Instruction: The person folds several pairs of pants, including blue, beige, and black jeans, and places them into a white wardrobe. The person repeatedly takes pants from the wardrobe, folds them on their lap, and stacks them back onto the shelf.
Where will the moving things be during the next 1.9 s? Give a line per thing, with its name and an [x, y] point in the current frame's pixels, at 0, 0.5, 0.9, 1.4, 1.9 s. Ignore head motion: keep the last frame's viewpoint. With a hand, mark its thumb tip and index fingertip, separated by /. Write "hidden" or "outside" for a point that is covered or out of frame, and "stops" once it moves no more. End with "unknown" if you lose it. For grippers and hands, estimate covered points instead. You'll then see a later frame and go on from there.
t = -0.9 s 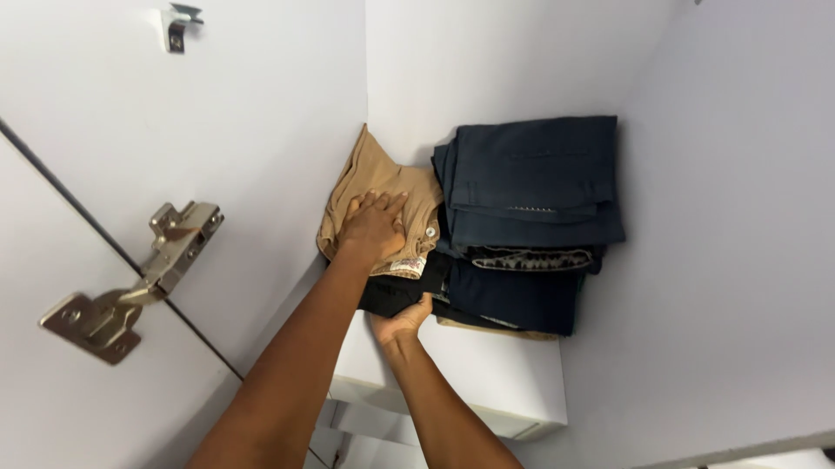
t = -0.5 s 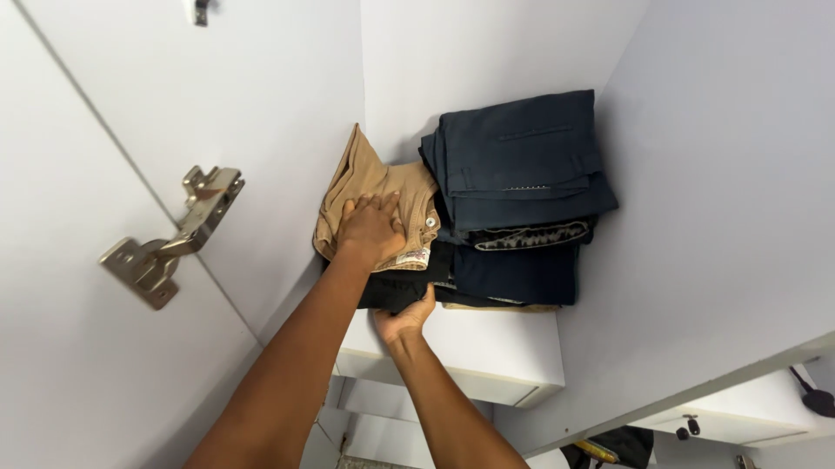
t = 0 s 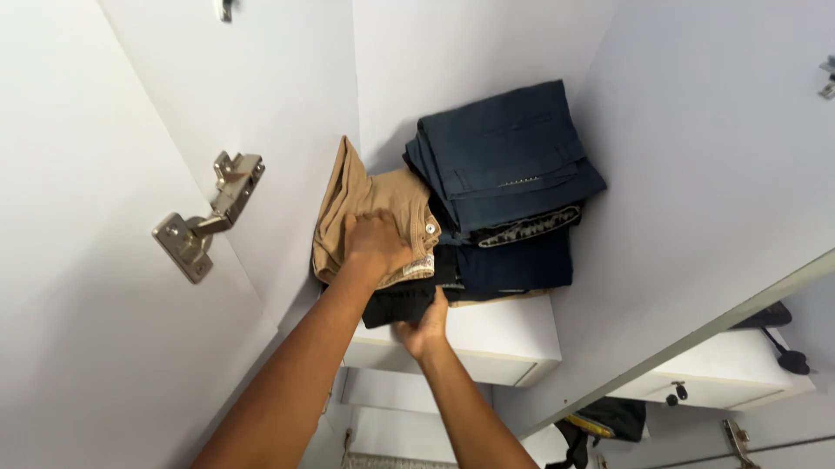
folded beige pants: [373, 224] [369, 231] [364, 242] [367, 253] [366, 243]
folded black jeans: [399, 300] [394, 304] [389, 316] [393, 332] [398, 314]
left hand: [399, 248]/[380, 210] [397, 191]/[392, 182] [387, 180]/[385, 177] [397, 183]/[390, 182] [386, 184]/[376, 186]
right hand: [431, 278]/[412, 276] [454, 293]/[445, 295] [450, 288]/[436, 293] [451, 283]/[448, 279] [453, 273]/[443, 277]

